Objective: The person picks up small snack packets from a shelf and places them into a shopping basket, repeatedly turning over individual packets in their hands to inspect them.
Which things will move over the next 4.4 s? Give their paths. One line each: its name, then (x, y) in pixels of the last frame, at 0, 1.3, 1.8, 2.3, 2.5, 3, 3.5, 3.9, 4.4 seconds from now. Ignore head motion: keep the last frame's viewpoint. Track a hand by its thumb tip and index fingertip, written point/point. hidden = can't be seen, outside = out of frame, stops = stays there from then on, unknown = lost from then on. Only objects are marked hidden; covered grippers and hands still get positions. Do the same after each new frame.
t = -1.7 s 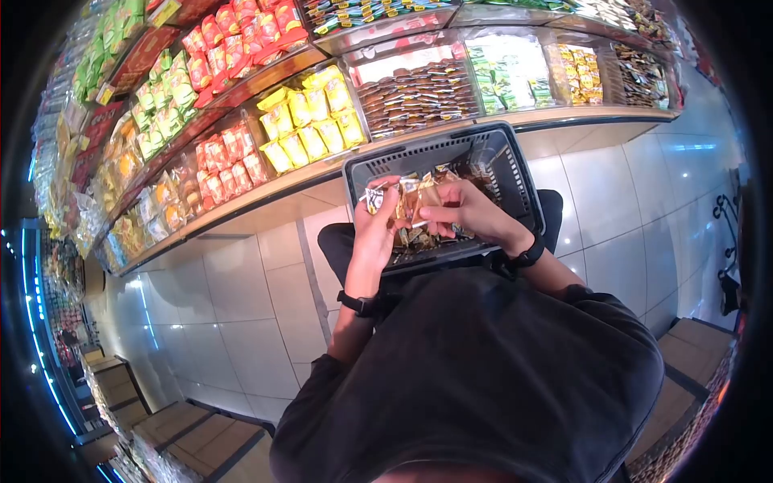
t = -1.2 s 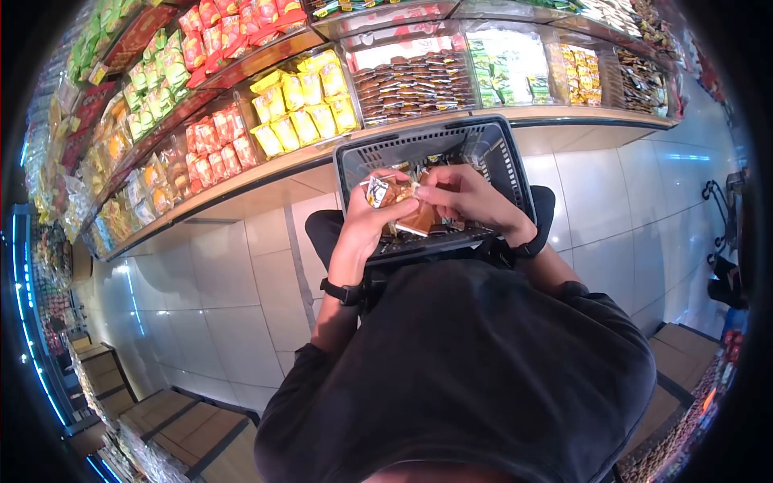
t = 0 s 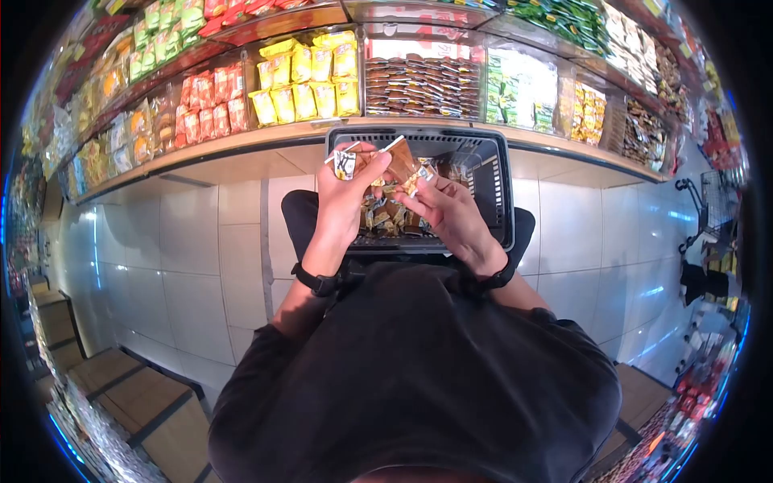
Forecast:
bunch of brown snack packets: (350, 163) (348, 172) (336, 180) (339, 169) (336, 166) (354, 173) (345, 168) (361, 171) (361, 176)
brown snack packet: (406, 167) (397, 154) (382, 44) hidden hidden hidden hidden hidden hidden
left hand: (386, 157)/(372, 150) (380, 173)/(364, 164) (337, 171)/(344, 171) (329, 162)/(345, 158) (331, 158)/(347, 154) (377, 163)/(379, 170) (370, 153)/(370, 159) (396, 169)/(389, 163) (392, 172)/(390, 174)
right hand: (424, 181)/(414, 186) (397, 164)/(396, 149) (386, 50)/(383, 49) (378, 52)/(376, 49) (376, 77)/(371, 66) (407, 172)/(411, 178) (425, 176)/(431, 177) (408, 218)/(411, 207) (420, 170)/(418, 177)

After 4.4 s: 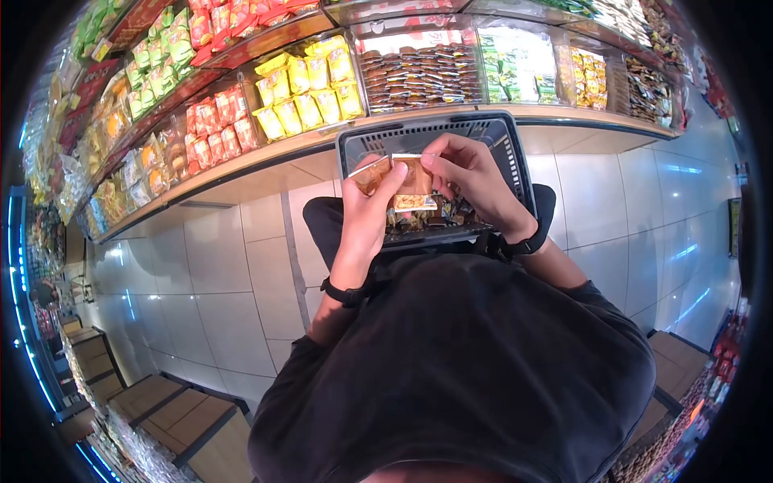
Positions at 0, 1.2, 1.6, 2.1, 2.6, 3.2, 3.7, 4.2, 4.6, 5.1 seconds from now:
bunch of brown snack packets: (371, 175) (337, 174) (341, 172) (397, 182) (411, 168) (427, 185) (410, 193) (410, 43) (407, 45) hidden
brown snack packet: (413, 182) (386, 43) (385, 44) hidden hidden hidden hidden hidden hidden hidden
left hand: (401, 166)/(399, 168) (353, 162)/(357, 167) (350, 158)/(361, 161) (388, 164)/(396, 154) (408, 181)/(407, 166) (409, 200)/(422, 220) (367, 185)/(383, 207) (344, 169)/(356, 179) (330, 172)/(340, 182) (335, 174)/(346, 182)
right hand: (427, 160)/(427, 167) (391, 46)/(386, 44) (386, 49)/(383, 47) (400, 187)/(402, 187) (433, 167)/(432, 174) (448, 161)/(447, 174) (432, 222)/(410, 147) (414, 44)/(410, 37) (409, 46)/(404, 46) (408, 44)/(404, 33)

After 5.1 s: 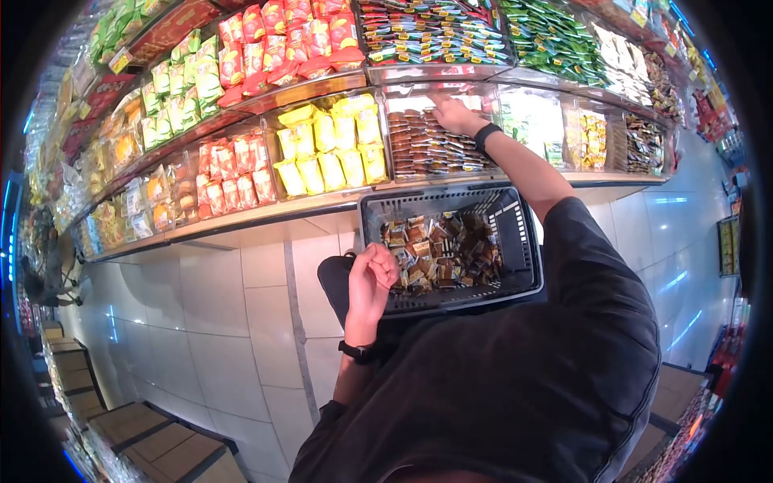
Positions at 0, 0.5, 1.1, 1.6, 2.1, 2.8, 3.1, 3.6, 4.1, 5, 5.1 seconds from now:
bunch of brown snack packets: hidden hidden hidden (438, 245) (456, 248) (445, 256) (440, 277) (452, 313) (439, 292) (411, 259) (412, 260)
brown snack packet: hidden hidden hidden hidden hidden (463, 244) (463, 260) (481, 267) (467, 261) (450, 109) (449, 109)
left hand: (371, 248)/(383, 257) (382, 249)/(389, 257) (394, 250)/(399, 255) (393, 252)/(397, 248) (429, 233)/(453, 233) (440, 239)/(444, 241) (444, 243)/(453, 246) (471, 289)/(472, 275) (440, 253)/(456, 261) (400, 234)/(418, 243) (402, 235)/(418, 240)
right hand: (434, 110)/(430, 97) (416, 265)/(409, 232) (400, 284)/(400, 255) (444, 250)/(434, 242) (454, 248)/(444, 242) (464, 245)/(459, 235) (487, 265)/(485, 261) (493, 253)/(494, 257) (490, 269)/(500, 267) (454, 111)/(445, 108) (451, 115)/(446, 111)

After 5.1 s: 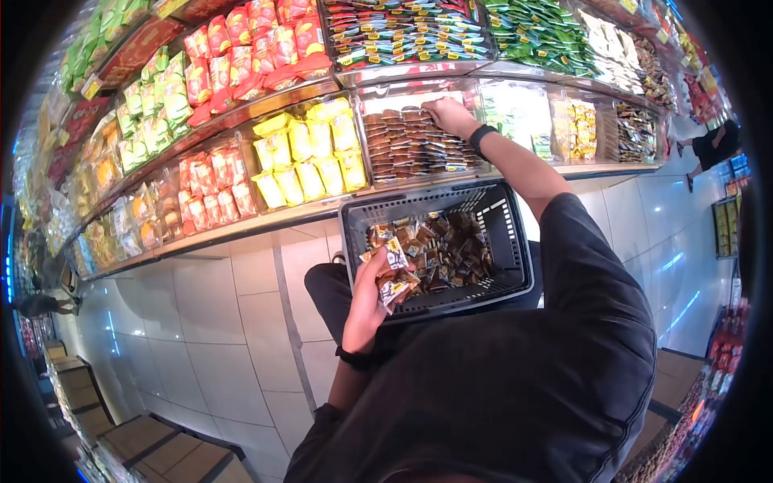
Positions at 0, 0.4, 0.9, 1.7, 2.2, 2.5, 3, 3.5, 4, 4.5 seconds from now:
bunch of brown snack packets: (391, 273) (407, 280) (418, 310) (428, 337) (397, 286) (389, 279) (389, 280) (420, 285) (436, 303) (428, 317)
brown snack packet: hidden hidden (436, 273) (448, 293) (455, 187) (454, 93) (448, 104) hidden hidden hidden
left hand: (380, 248)/(397, 252) (397, 251)/(411, 253) (401, 264)/(434, 282) (442, 316)/(447, 310) (387, 252)/(412, 273) (380, 250)/(398, 266) (381, 250)/(397, 261) (405, 244)/(416, 237) (420, 261)/(430, 253) (437, 293)/(434, 274)
right hand: (431, 114)/(426, 109) (428, 202)/(423, 205) (467, 280)/(471, 277) (469, 289)/(474, 285) (469, 193)/(465, 186) (460, 103)/(452, 88) (447, 107)/(439, 99) (429, 289)/(429, 263) (439, 288)/(440, 281) (467, 306)/(467, 295)

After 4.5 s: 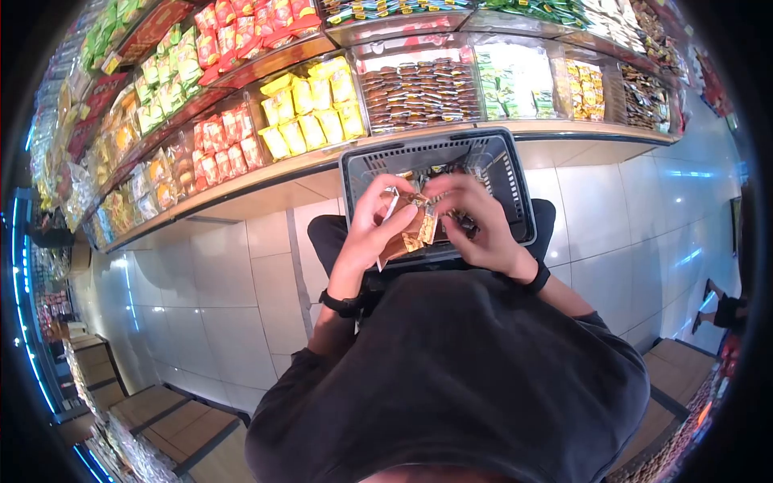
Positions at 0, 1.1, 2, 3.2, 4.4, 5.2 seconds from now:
bunch of brown snack packets: (405, 234) (406, 238) (391, 220) (401, 199) (402, 193) (395, 176)
brown snack packet: (413, 210) (426, 192) (458, 50) hidden hidden hidden
left hand: (412, 208)/(410, 192) (422, 204)/(426, 180) (401, 197)/(397, 193) (391, 169)/(392, 158) (384, 168)/(387, 184) (401, 192)/(401, 182)
right hand: (442, 221)/(439, 205) (445, 198)/(431, 197) (456, 55)/(457, 49) (402, 193)/(404, 190) (410, 221)/(400, 226) (414, 157)/(409, 160)

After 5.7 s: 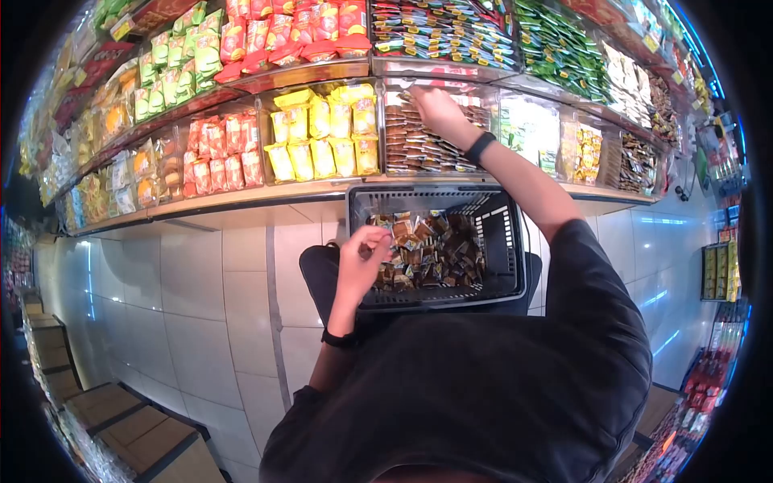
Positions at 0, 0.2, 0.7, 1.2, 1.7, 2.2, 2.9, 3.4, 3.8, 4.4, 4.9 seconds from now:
bunch of brown snack packets: hidden hidden hidden hidden hidden (409, 253) (434, 263) (432, 249) (425, 263) (438, 281) (429, 281)
brown snack packet: hidden hidden hidden hidden hidden hidden hidden hidden (461, 222) (463, 248) (458, 239)
left hand: (388, 239)/(388, 234) (384, 241)/(386, 235) (382, 239)/(385, 236) (386, 248)/(391, 246) (380, 255)/(386, 252) (376, 255)/(382, 253) (428, 242)/(432, 237) (423, 234)/(429, 232) (425, 249)/(421, 239) (456, 282)/(449, 260) (444, 261)/(443, 265)
right hand: (418, 103)/(414, 95) (406, 102)/(402, 99) (397, 109)/(387, 100) (401, 252)/(396, 223) (399, 281)/(387, 260) (414, 257)/(405, 248) (427, 259)/(425, 242) (447, 229)/(445, 215) (457, 218)/(451, 209) (470, 237)/(467, 237) (486, 237)/(480, 241)

